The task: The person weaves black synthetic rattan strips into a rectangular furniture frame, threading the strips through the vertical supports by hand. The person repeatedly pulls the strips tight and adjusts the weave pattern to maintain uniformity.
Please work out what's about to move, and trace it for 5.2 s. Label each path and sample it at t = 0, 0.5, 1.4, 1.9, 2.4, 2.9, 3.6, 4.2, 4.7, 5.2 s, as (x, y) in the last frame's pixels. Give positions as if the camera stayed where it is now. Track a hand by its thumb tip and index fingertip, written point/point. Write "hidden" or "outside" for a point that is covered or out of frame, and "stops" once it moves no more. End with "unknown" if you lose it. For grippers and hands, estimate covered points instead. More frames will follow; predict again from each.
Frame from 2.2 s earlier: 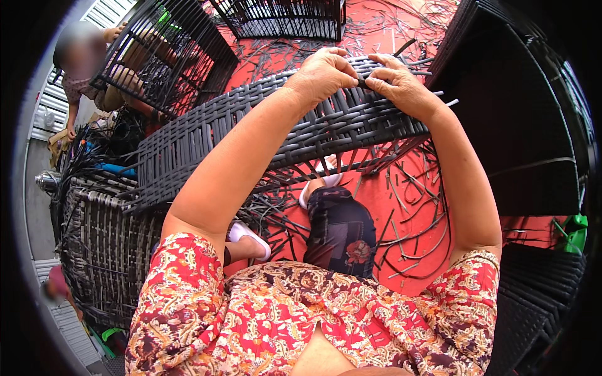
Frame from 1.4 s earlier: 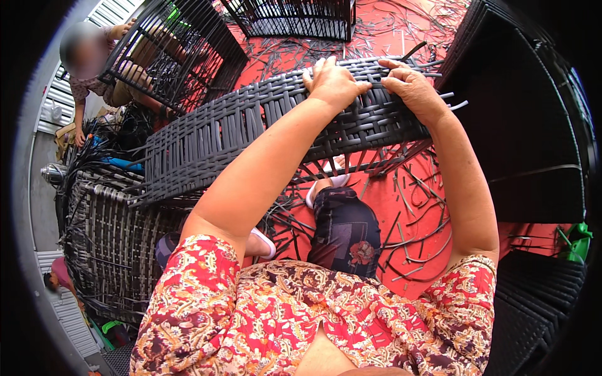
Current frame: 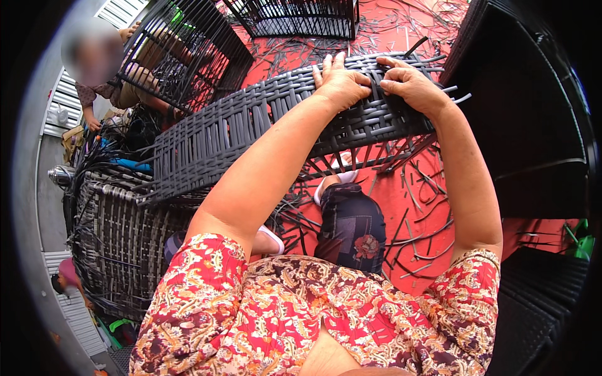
black woven rattan furniture frame: (293, 127) (293, 127) (293, 127) (293, 127) (293, 127) (293, 127) (255, 134) (261, 132) (252, 134) (245, 136)
short black rattan strip: (374, 85) (374, 84) (350, 85) (357, 81) (357, 82) (353, 86) (359, 92) hidden hidden hidden
long black rattan strip: hidden hidden (89, 108) (89, 108) (89, 108) (89, 108) (89, 108) (88, 106) (87, 104) (105, 117)
left hand: (371, 93)/(370, 83) (373, 93)/(370, 88) (348, 89)/(345, 84) (342, 91)/(341, 86) (350, 90)/(336, 83) (346, 90)/(343, 84) (354, 104)/(354, 95) (312, 109)/(313, 105) (345, 95)/(350, 90) (352, 102)/(354, 100)
right hand: (382, 83)/(387, 91) (383, 83)/(388, 87) (354, 84)/(355, 90) (364, 80)/(371, 86) (364, 81)/(372, 89) (357, 92)/(361, 94) (364, 96)/(364, 94) outside (82, 121)/(86, 98) (73, 126)/(76, 131)

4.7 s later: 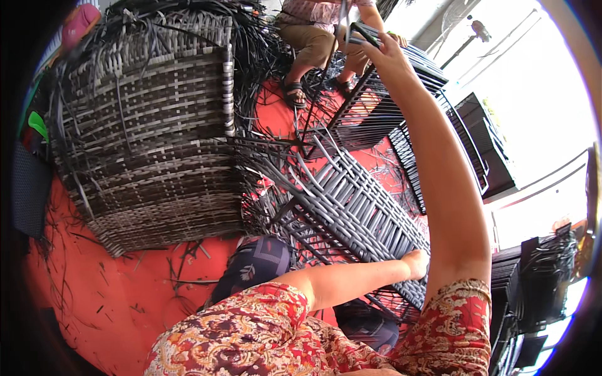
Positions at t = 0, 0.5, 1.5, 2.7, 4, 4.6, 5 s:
black woven rattan furniture frame: (362, 221) (355, 215) (394, 251) (387, 253) stops
short black rattan strip: hidden hidden hidden (433, 277) (436, 269) (425, 271) (420, 270)
long black rattan strip: (357, 33) (364, 80) outside outside stops
left hand: (424, 268)/(426, 266) (426, 276)/(425, 275) (399, 244)/(399, 243) (434, 275)/(433, 273) (422, 270)/(419, 262) (423, 269)/(425, 265) (414, 272)/(417, 268)
right hand: (364, 46)/(376, 39) (364, 35)/(358, 41) outside (437, 275)/(430, 276) (445, 273)/(438, 279) (427, 275)/(426, 279) (423, 274)/(422, 276)

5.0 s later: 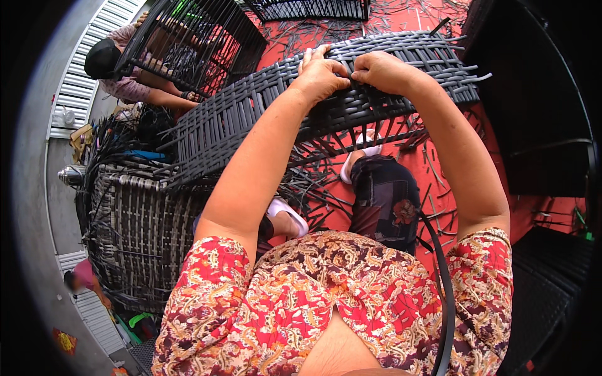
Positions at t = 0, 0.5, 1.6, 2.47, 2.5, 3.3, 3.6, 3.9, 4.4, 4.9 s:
short black rattan strip: (350, 77) (345, 74) (330, 67) (329, 76) (329, 76) (315, 79) (309, 83) (316, 87) (320, 89) (314, 91)
left hand: (346, 86)/(347, 78) (347, 86)/(347, 80) (329, 75)/(308, 68) (321, 79)/(319, 69) (320, 81)/(320, 73) (305, 88)/(303, 90) (301, 88)/(299, 83) (309, 92)/(306, 87) (313, 92)/(303, 88) (310, 88)/(307, 83)
right hand: (354, 76)/(363, 77) (350, 71)/(344, 64) (340, 67)/(342, 73) (338, 82)/(341, 84) (338, 82)/(341, 84) (324, 83)/(321, 73) (317, 81)/(327, 85) (321, 81)/(327, 85) (322, 82)/(329, 88) (319, 91)/(325, 90)

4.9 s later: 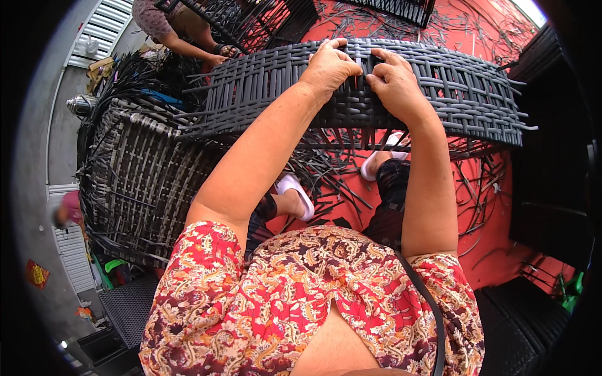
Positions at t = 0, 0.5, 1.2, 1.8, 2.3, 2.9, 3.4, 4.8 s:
short black rattan strip: (362, 75) (364, 78) (365, 75) (341, 77) (353, 69) (352, 72) (351, 78) (334, 76)
left hand: (358, 71)/(356, 66) (357, 86)/(358, 76) (359, 79)/(360, 74) (334, 79)/(334, 75) (343, 69)/(336, 66) (345, 68)/(341, 70) (344, 87)/(344, 82) (325, 77)/(317, 79)
right hand: (368, 77)/(374, 78) (369, 78)/(375, 79) (372, 75)/(375, 71) (346, 75)/(352, 72) (360, 69)/(368, 74) (357, 77)/(361, 75) (357, 79)/(360, 75) (341, 73)/(349, 76)

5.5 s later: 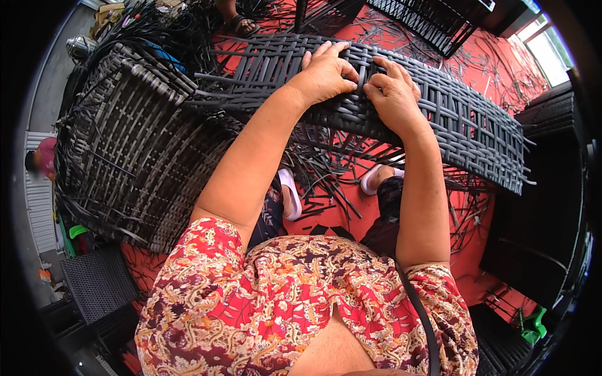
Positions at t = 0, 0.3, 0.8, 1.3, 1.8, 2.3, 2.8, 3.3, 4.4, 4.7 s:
short black rattan strip: (361, 83) (362, 81) (343, 75) (342, 79) (346, 79) (344, 78) (346, 77) (347, 78) (341, 78) (329, 71)
left hand: (354, 89)/(357, 82) (355, 84)/(354, 82) (332, 76)/(332, 71) (332, 79)/(329, 74) (334, 77)/(326, 69) (334, 77)/(329, 76) (337, 85)/(340, 78) (338, 84)/(338, 81) (330, 80)/(331, 77) (322, 71)/(320, 70)
right hand: (366, 88)/(369, 85) (369, 85)/(372, 80) (349, 80)/(354, 79) (351, 82)/(358, 82) (352, 81)/(357, 82) (350, 80)/(355, 79) (349, 84)/(351, 80) (355, 83)/(358, 80) (348, 80)/(350, 74) (334, 71)/(337, 64)

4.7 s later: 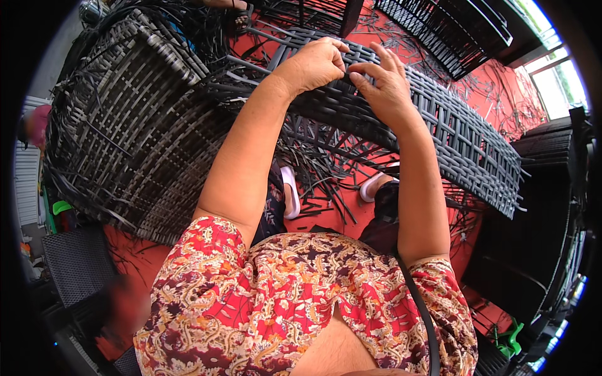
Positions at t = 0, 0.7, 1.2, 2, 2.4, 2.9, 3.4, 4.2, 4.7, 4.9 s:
left hand: (341, 75)/(339, 74) (342, 78)/(334, 74) (340, 78)/(330, 73) (337, 83)/(344, 76) (334, 87)/(339, 79) (336, 83)/(340, 77) (335, 84)/(340, 77) (331, 77)/(335, 73) (336, 82)/(341, 76) (336, 86)/(340, 80)
right hand: (353, 77)/(357, 71) (359, 79)/(364, 81) (357, 79)/(362, 81) (350, 84)/(352, 79) (352, 85)/(353, 80) (356, 85)/(358, 82) (354, 85)/(355, 81) (356, 86)/(357, 76) (358, 91)/(360, 84) (359, 91)/(361, 84)

